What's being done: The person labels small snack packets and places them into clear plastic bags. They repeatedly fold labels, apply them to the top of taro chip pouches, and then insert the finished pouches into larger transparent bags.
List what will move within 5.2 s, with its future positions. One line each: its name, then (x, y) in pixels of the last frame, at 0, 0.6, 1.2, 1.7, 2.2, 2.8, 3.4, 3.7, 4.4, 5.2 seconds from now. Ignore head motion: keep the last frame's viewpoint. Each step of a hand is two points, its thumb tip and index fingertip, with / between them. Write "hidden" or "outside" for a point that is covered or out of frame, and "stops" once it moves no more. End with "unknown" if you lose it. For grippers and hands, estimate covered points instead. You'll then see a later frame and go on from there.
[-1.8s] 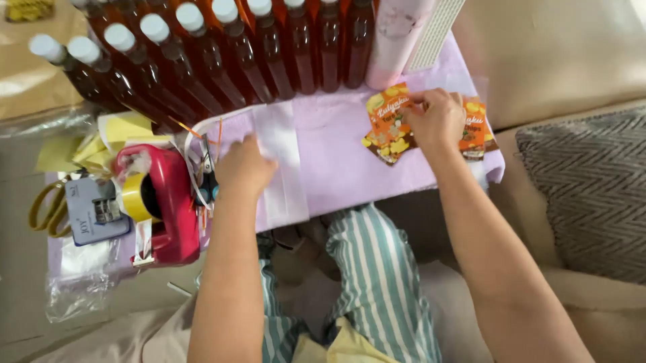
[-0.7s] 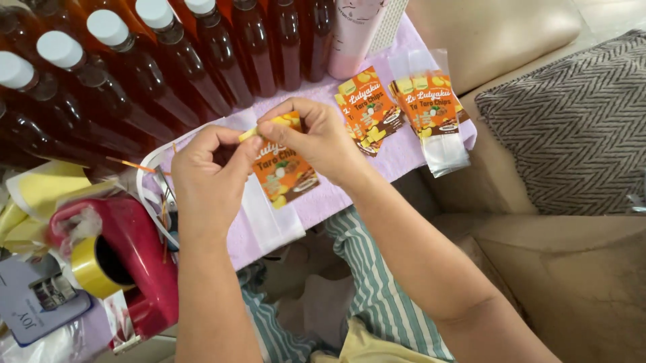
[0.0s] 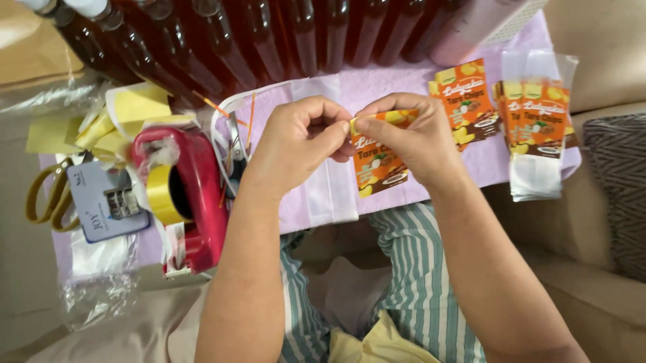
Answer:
orange taro chips label: (384, 153) (388, 152) (356, 184) (338, 186) (383, 136) (418, 144) (392, 158) (388, 156) (392, 151) (388, 147)
stack of clear plastic bags: (327, 156) (327, 156) (315, 159) (281, 164) stops
clear plastic bag: hidden hidden hidden hidden (322, 127) (345, 147) stops
left hand: (348, 126)/(353, 128) (341, 126)/(347, 128) (294, 149)/(285, 149) (248, 156)/(240, 152) (312, 139)/(314, 142) (341, 131)/(318, 98) (358, 133)/(365, 131) (356, 135)/(362, 137) (361, 133)/(367, 136) (354, 123)/(354, 133)
right hand: (342, 130)/(350, 117) (354, 133)/(363, 124) (327, 168)/(328, 158) (314, 168)/(309, 157) (372, 102)/(378, 103) (409, 111)/(410, 109) (362, 139)/(370, 129) (362, 138)/(371, 129) (358, 134)/(367, 129) (365, 127)/(372, 123)

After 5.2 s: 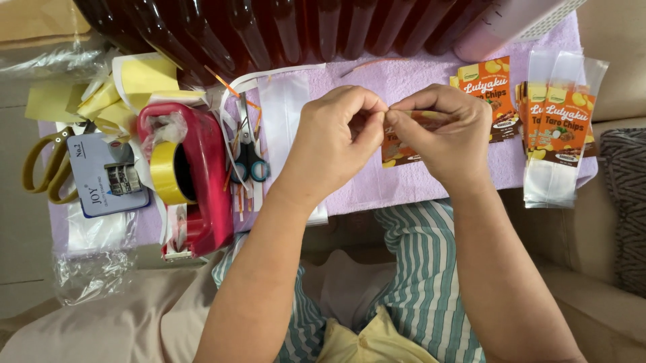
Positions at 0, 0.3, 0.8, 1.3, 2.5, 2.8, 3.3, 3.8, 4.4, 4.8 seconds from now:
orange taro chips label: (411, 139) (411, 143) (412, 144) (411, 141) (411, 139) (410, 142) (412, 147) (409, 144) (364, 83) (375, 72)
left hand: (379, 111)/(379, 121) (376, 119)/(384, 128) (379, 121)/(386, 126) (378, 116)/(376, 124) (372, 112)/(371, 123) (377, 112)/(375, 128) (375, 124)/(380, 135) (377, 120)/(374, 133) (381, 117)/(383, 119) (393, 97)/(366, 97)
right hand: (387, 117)/(395, 113) (380, 124)/(389, 117) (379, 122)/(392, 114) (378, 123)/(388, 118) (378, 121)/(382, 116) (376, 124)/(383, 119) (374, 130)/(385, 123) (374, 130)/(384, 125) (391, 104)/(388, 92) (380, 98)/(375, 79)

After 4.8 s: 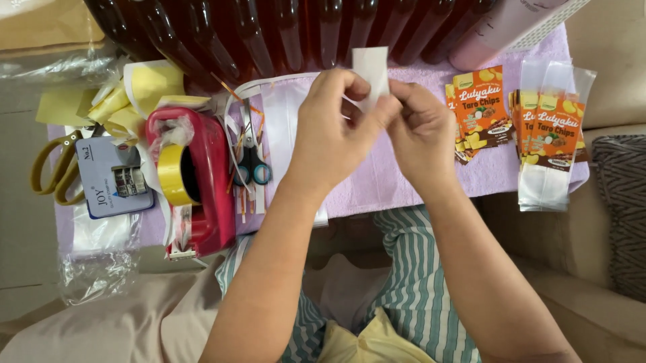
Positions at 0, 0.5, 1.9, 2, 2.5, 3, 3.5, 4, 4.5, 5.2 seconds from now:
orange taro chips label: (373, 79) (383, 76) (367, 132) (368, 132) (367, 132) (369, 134) (369, 135) (368, 135) (367, 134) (363, 121)
left hand: (390, 102)/(365, 102) (347, 89)/(348, 71) (347, 148)/(352, 132) (354, 149)/(352, 132) (354, 150)/(353, 133) (356, 149)/(355, 121) (355, 151)/(355, 121) (353, 152)/(355, 123) (345, 154)/(350, 136) (349, 138)/(354, 137)
right hand: (378, 103)/(373, 85) (396, 92)/(379, 80) (377, 137)/(394, 111) (377, 140)/(395, 111) (379, 141)/(388, 120) (383, 140)/(383, 121) (384, 141)/(381, 118) (385, 142)/(381, 119) (383, 140)/(377, 104) (360, 115)/(360, 112)

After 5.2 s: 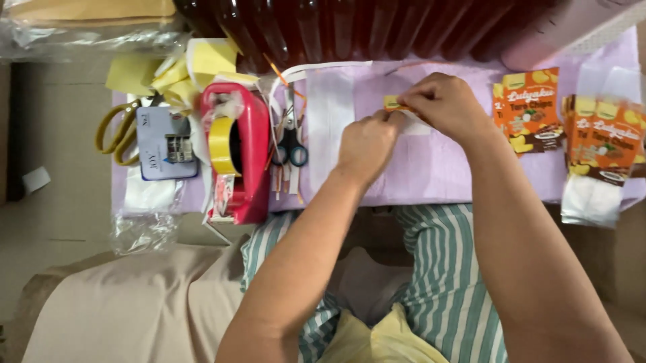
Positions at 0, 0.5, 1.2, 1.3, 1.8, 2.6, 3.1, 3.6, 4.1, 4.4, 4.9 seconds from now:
orange taro chips label: (406, 111) (407, 109) (408, 126) (406, 127) (401, 118) (616, 135) (615, 149) stops
orange taro chips label: (531, 110) (531, 110) (531, 110) (531, 110) (531, 110) (531, 110) (531, 110) (532, 101) (453, 122) (429, 136) (427, 136)
clear plastic bag: (405, 134) (405, 134) (405, 134) (405, 134) (401, 126) (614, 140) (614, 152) stops
clear plastic bag: hidden hidden hidden hidden hidden (334, 129) (389, 130) (411, 127) (398, 126) stops
white label backing paper: (412, 122) (415, 120) (266, 17) (224, 30) (270, 60) stops
left hand: (389, 126)/(394, 126) (394, 125)/(397, 123) (257, 63)/(266, 52) (221, 97)/(219, 82) (309, 99)/(305, 88) (323, 134)/(321, 131) (399, 138)/(394, 113) (400, 124)/(387, 79) (415, 94)/(415, 84) (401, 104)/(406, 100) (396, 110)/(401, 111)
right hand: (404, 103)/(404, 101) (406, 99)/(404, 99) (383, 132)/(399, 96) (378, 134)/(401, 95) (381, 132)/(429, 74) (640, 138)/outside (541, 92)/(569, 77) (558, 78)/(564, 72) (460, 89)/(468, 84) (400, 101)/(411, 90) (402, 117)/(412, 108)

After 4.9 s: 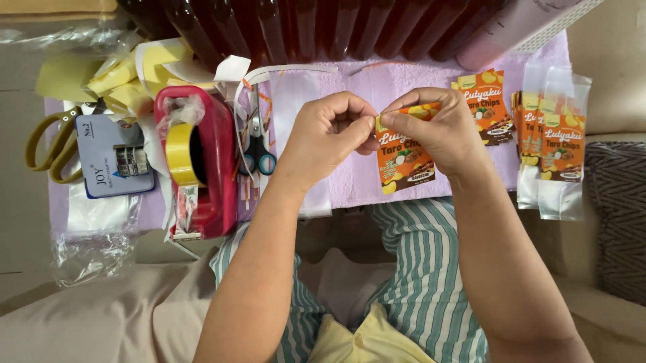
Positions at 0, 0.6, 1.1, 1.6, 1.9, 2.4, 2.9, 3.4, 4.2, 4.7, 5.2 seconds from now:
orange taro chips label: (406, 148) (419, 142) (421, 137) (418, 139) (423, 142) (425, 142) (424, 144) (423, 145) (390, 86) (388, 82) (392, 76)
left hand: (372, 122)/(378, 123) (381, 119)/(387, 123) (379, 114)/(382, 121) (376, 115)/(380, 124) (381, 121)/(386, 133) (385, 123)/(387, 133) (385, 120)/(386, 131) (382, 125)/(385, 138) (395, 120)/(390, 126) (378, 97)/(368, 100) (361, 89)/(370, 85)
right hand: (378, 128)/(387, 119) (387, 120)/(390, 115) (393, 115)/(395, 113) (394, 116)/(394, 113) (394, 123)/(395, 118) (393, 125)/(396, 120) (390, 126)/(393, 120) (391, 129)/(394, 124) (392, 113)/(394, 87) (385, 100)/(385, 88) (399, 92)/(393, 82)

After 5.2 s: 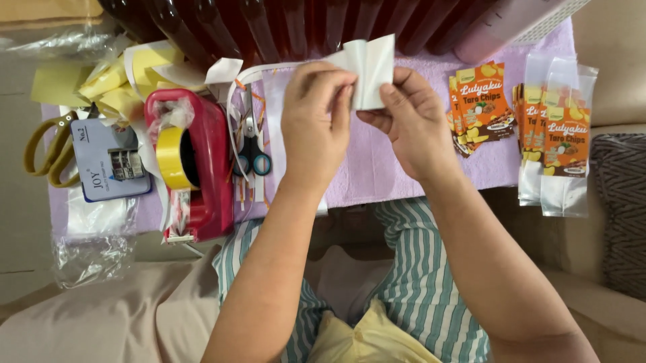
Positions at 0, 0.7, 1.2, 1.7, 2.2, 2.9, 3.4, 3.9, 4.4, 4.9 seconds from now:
orange taro chips label: (371, 73) (375, 119) (369, 127) (370, 128) (370, 129) (370, 129) (370, 128) (369, 127) (370, 115) (367, 129)
white label backing paper: hidden hidden hidden hidden hidden hidden hidden hidden (378, 125) (382, 206)
left hand: (344, 86)/(352, 81) (361, 112)/(357, 115) (344, 136)/(351, 125) (355, 145)/(356, 122) (355, 144)/(355, 111) (355, 142)/(356, 109) (350, 143)/(361, 111) (331, 174)/(354, 175) (363, 127)/(359, 124) (366, 211)/(364, 223)
right hand: (385, 87)/(379, 77) (380, 105)/(388, 116) (376, 130)/(398, 98) (376, 132)/(397, 103) (378, 131)/(384, 111) (378, 132)/(384, 111) (382, 131)/(365, 101) (364, 103)/(359, 100) (357, 105)/(359, 98) (351, 120)/(362, 105)

